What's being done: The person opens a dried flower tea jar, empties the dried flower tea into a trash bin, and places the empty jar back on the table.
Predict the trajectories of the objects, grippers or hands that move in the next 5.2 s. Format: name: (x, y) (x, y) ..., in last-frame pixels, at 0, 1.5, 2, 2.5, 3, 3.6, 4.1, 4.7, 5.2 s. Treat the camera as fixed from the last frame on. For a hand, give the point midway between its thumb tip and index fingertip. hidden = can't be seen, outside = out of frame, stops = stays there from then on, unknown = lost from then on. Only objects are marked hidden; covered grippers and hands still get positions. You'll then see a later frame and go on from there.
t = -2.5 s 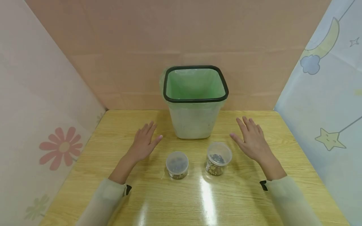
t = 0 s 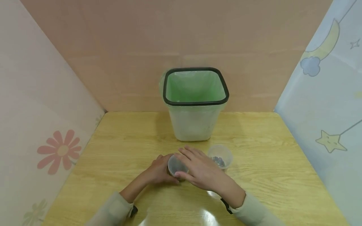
small clear jar of dried flower tea: (178, 171) (180, 162) (180, 162) (181, 161) (183, 165) (185, 158) (186, 160) (184, 162) (184, 162)
round translucent plastic lid: (179, 164) (183, 155) (184, 156) (186, 156) (187, 160) (189, 153) (191, 155) (189, 159) (190, 158)
left hand: (181, 171) (187, 161) (189, 161) (191, 160) (192, 165) (194, 157) (195, 159) stops
right hand: (177, 166) (177, 159) (178, 159) (181, 158) (182, 165) (184, 156) (185, 155) (182, 160) (184, 163)

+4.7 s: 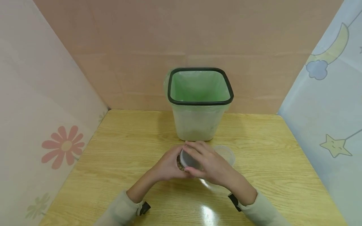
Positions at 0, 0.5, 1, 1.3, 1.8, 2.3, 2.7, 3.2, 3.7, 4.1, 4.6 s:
right hand: (186, 160) (187, 162) (188, 158) (188, 158) (187, 168) (188, 160) (188, 158) (187, 167) (189, 160) (189, 158) (188, 164)

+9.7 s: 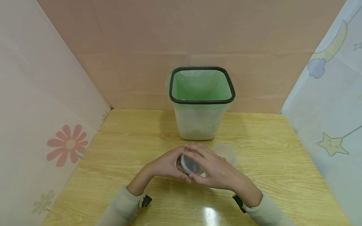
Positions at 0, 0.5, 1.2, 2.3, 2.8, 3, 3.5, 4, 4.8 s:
left hand: (197, 168) (199, 161) (198, 166) (200, 162) (199, 163) (197, 167) (197, 166) (199, 159) (197, 168)
right hand: (190, 166) (190, 159) (190, 163) (191, 157) (190, 160) (189, 164) (189, 164) (191, 156) (189, 165)

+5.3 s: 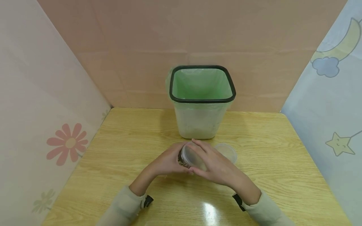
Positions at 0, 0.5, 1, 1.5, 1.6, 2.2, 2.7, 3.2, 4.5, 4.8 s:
small clear jar of dried flower tea: (187, 158) (190, 158) (187, 162) (187, 163) (187, 160) (189, 158) (187, 161) (185, 161) (165, 132) (160, 122)
round translucent plastic lid: (194, 155) (196, 156) (194, 161) (194, 162) (194, 158) (195, 156) (195, 159) (197, 159) (200, 159) (200, 162)
left hand: (199, 161) (199, 159) (198, 168) (197, 168) (198, 165) (198, 158) (198, 164) (195, 162) (169, 134) (164, 125)

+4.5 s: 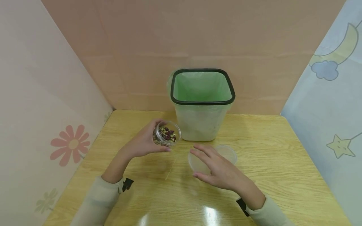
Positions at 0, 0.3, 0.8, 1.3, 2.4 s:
small clear jar of dried flower tea: (166, 134) (161, 124) (158, 111) (163, 96) (177, 81)
round translucent plastic lid: (200, 160) (200, 163) (199, 164) (198, 165) (193, 176)
left hand: (170, 136) (165, 126) (163, 111) (168, 97) (183, 82)
right hand: (194, 164) (193, 167) (193, 168) (191, 169) (188, 179)

